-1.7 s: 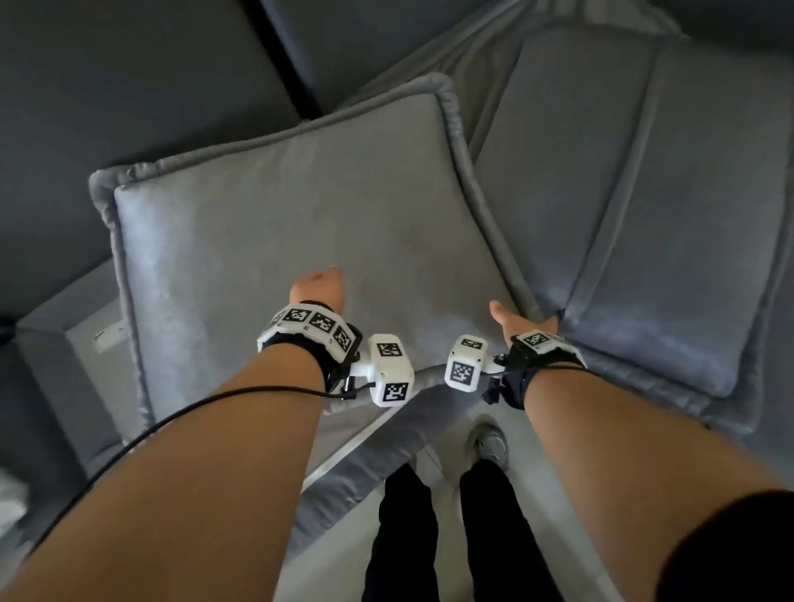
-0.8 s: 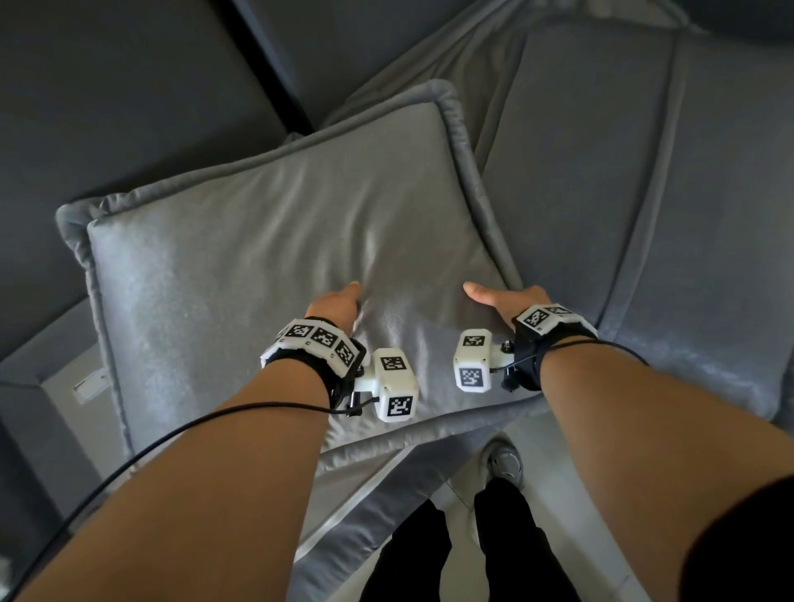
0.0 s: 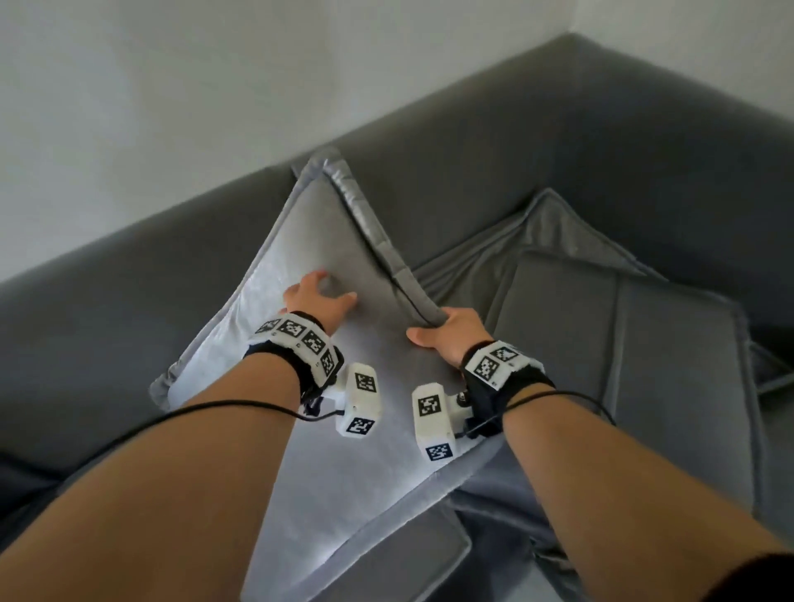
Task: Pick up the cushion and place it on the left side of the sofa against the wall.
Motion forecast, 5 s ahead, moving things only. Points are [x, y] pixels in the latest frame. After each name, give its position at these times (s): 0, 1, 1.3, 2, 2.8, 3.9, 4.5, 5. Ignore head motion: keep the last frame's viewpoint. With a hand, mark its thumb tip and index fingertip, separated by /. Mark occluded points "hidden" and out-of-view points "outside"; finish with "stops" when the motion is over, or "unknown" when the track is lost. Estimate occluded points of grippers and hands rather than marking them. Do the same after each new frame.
gray velvet cushion: [329, 385] [345, 364] [330, 376] [328, 399] [294, 364] [195, 329] [188, 298] [193, 301]
left hand: [355, 290]/[328, 273] [341, 273]/[337, 286] [269, 304]/[261, 315] [283, 325]/[257, 330] [249, 312]/[222, 306] [145, 267]/[116, 248] [123, 215]/[103, 228] [132, 220]/[108, 227]
right hand: [405, 334]/[411, 325] [383, 316]/[398, 312] [351, 281]/[412, 277] [368, 324]/[414, 314] [312, 304]/[362, 249] [154, 260]/[158, 234] [143, 219]/[140, 204] [165, 239]/[130, 187]

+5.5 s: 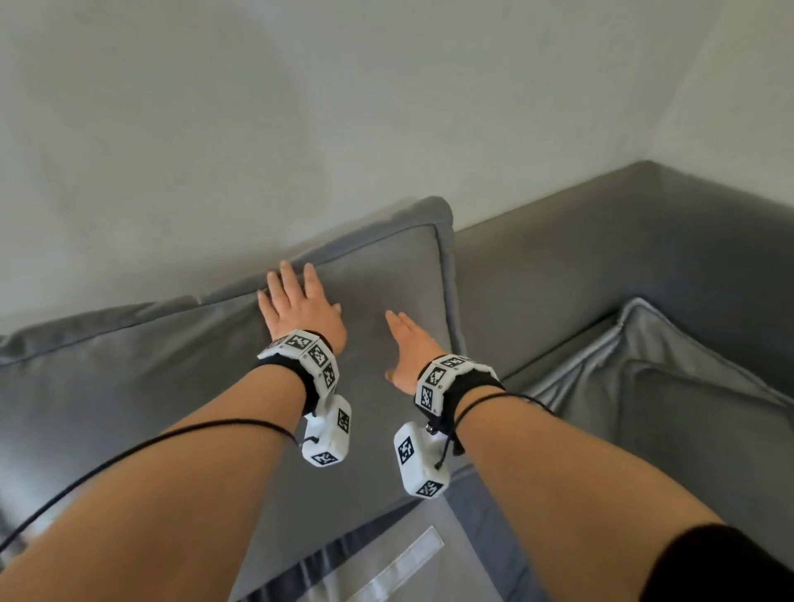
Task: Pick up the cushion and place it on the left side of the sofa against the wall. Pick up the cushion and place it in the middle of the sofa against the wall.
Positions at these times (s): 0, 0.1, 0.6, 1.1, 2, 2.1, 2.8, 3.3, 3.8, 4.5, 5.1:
gray velvet cushion: [236, 397] [434, 430] stops
gray velvet cushion with zipper seam: [713, 447] [713, 447] [713, 447] [713, 447] outside outside outside outside outside outside outside
left hand: [333, 301]/[302, 261] [377, 304]/[350, 264] [616, 383]/[585, 342] outside outside outside outside outside outside outside outside
right hand: [392, 370]/[388, 309] [424, 370]/[426, 311] [640, 451]/[658, 400] outside outside outside outside outside outside outside outside

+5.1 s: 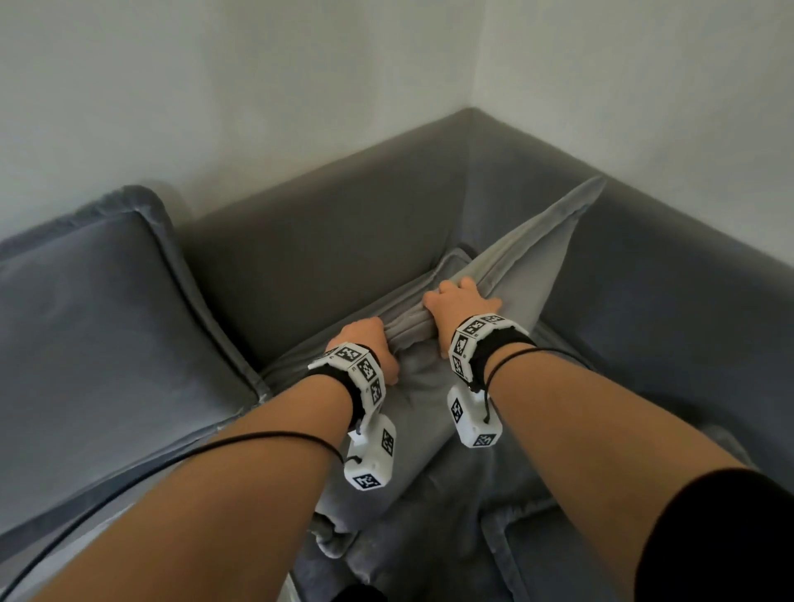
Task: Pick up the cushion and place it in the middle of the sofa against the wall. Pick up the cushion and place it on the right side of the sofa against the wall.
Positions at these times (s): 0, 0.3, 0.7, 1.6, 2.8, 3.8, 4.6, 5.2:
gray velvet cushion with zipper seam: [434, 385] [416, 367] [360, 291] [285, 231] [294, 234] [419, 257] stops
left hand: [393, 375]/[383, 348] [387, 340]/[376, 311] [336, 260]/[329, 232] [272, 201]/[263, 152] [272, 207]/[270, 166] [578, 375]/[575, 341] outside outside/[771, 586]
right hand: [447, 339]/[430, 308] [436, 294]/[426, 283] [387, 225]/[380, 216] [295, 250]/[305, 204] [304, 255]/[329, 217] [599, 422]/[621, 424] outside outside

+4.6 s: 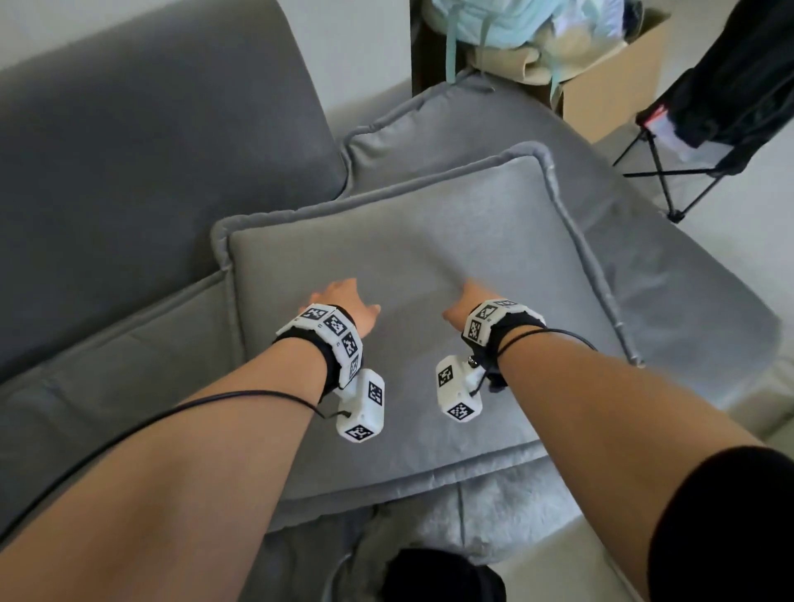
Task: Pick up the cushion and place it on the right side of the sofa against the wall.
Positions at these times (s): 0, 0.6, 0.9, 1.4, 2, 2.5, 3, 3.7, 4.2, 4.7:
gray velvet cushion: [416, 329] [416, 329] [416, 329] [424, 317] [438, 334] [413, 371] [422, 412] [395, 473] [171, 547] [7, 504]
left hand: [375, 304]/[348, 281] [355, 280]/[331, 261] [371, 281]/[336, 243] [367, 277]/[338, 250] [369, 303]/[346, 268] [305, 297]/[280, 285] [326, 366]/[298, 264] [283, 448]/[252, 358] [10, 549]/outside outside
right hand: [451, 315]/[458, 305] [424, 253]/[437, 242] [391, 224]/[409, 194] [356, 247]/[373, 199] [362, 268]/[380, 234] [345, 308]/[366, 263] [349, 359]/[358, 296] [374, 420]/[342, 348] [146, 472]/[111, 371] [1, 441]/outside

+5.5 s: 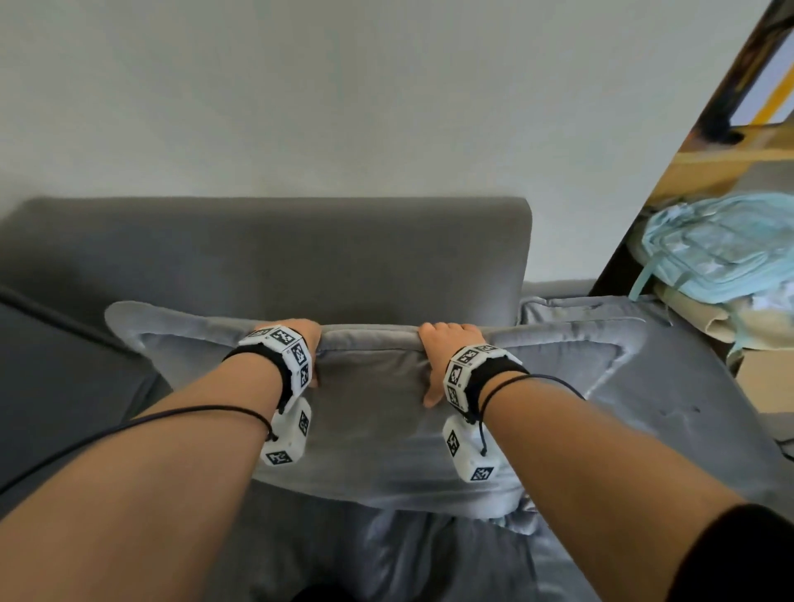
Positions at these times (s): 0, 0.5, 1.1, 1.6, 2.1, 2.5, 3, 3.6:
gray velvet cushion: [378, 416] [336, 364] [263, 279] [276, 264] [288, 249] [293, 249] stops
left hand: [308, 397]/[300, 362] [290, 310]/[279, 288] [217, 255]/[202, 236] [236, 237]/[222, 214] [259, 231]/[203, 193] [260, 227]/[209, 191] [262, 233]/[222, 198] [274, 237]/[251, 200]
right hand: [424, 406]/[424, 342] [382, 319]/[386, 292] [300, 249]/[299, 227] [303, 246]/[310, 210] [306, 224]/[322, 173] [304, 217]/[320, 170] [344, 258]/[321, 204] [353, 250]/[324, 203]

